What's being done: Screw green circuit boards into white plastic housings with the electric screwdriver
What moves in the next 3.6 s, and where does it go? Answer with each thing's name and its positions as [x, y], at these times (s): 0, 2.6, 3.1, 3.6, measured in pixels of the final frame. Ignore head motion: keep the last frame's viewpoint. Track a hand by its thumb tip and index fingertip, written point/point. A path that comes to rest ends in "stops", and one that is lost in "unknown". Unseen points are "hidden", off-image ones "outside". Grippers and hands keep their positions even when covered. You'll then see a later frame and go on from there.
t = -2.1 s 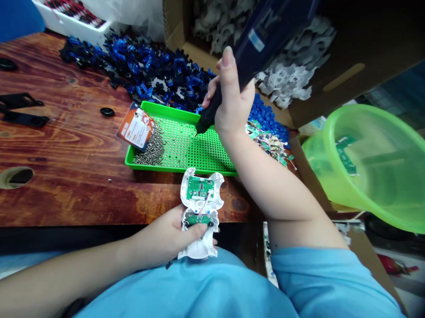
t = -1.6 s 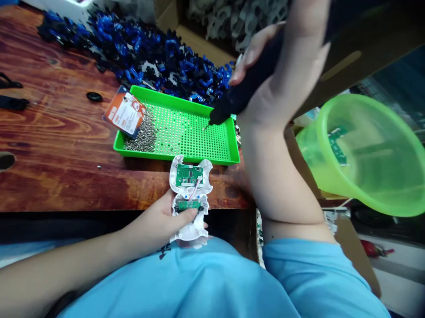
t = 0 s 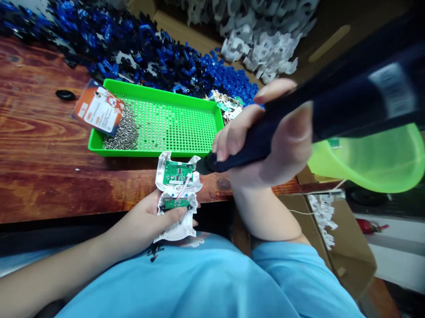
left hand: [191, 207]/[191, 201] [194, 216]/[191, 199] [192, 218]/[197, 193] [189, 218]/[191, 196]

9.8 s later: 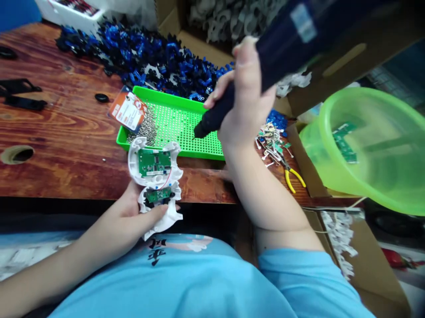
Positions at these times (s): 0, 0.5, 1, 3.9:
dark blue electric screwdriver: [276, 55] [281, 29] [267, 18] [266, 48]
white plastic housing with green circuit boards: [156, 185] [171, 73] [114, 94] [174, 189]
left hand: [172, 199]/[164, 173] [133, 85]/[159, 41] [156, 148]/[150, 125] [188, 210]/[194, 200]
right hand: [240, 40]/[238, 56] [241, 23]/[239, 46] [228, 19]/[220, 41] [241, 12]/[233, 43]

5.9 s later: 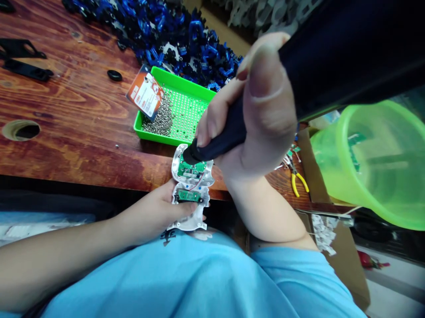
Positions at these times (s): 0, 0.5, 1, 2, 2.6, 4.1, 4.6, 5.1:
dark blue electric screwdriver: hidden [323, 82] [272, 38] hidden hidden hidden hidden [320, 50]
left hand: [211, 205]/[206, 196] [208, 207]/[208, 199] [204, 207]/[209, 197] [207, 206]/[208, 198] [210, 209]/[210, 200] [206, 208]/[209, 198] [206, 206]/[211, 205] [210, 208]/[211, 210]

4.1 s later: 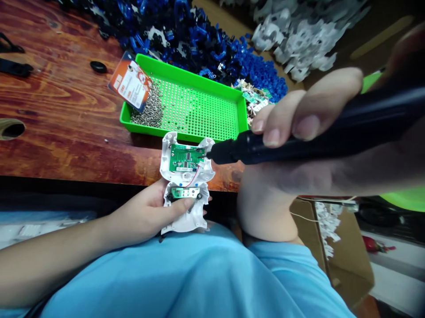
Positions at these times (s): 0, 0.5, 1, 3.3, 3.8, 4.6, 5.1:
dark blue electric screwdriver: hidden hidden [307, 12] [358, 185] [396, 151] [396, 118] [396, 118]
white plastic housing with green circuit boards: [186, 183] [186, 181] [191, 181] [190, 182] [191, 184] [193, 188] [196, 183]
left hand: [200, 199]/[204, 189] [199, 197]/[205, 195] [204, 199]/[207, 201] [213, 208]/[210, 195] [209, 208]/[201, 179] [217, 209]/[214, 185] [203, 214]/[208, 192]

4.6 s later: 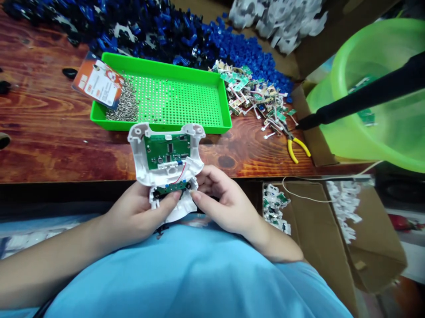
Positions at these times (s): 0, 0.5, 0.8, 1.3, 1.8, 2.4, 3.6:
white plastic housing with green circuit boards: [169, 175] [173, 170] [184, 175] [179, 154] [185, 163] [192, 166] [197, 176]
left hand: [194, 193]/[196, 171] [184, 200]/[189, 179] unknown
right hand: [188, 200]/[189, 179] [188, 196]/[183, 176] [210, 175]/[211, 148] [206, 156]/[197, 146] [204, 168]/[196, 162] [205, 181]/[194, 175] [213, 183]/[204, 181]

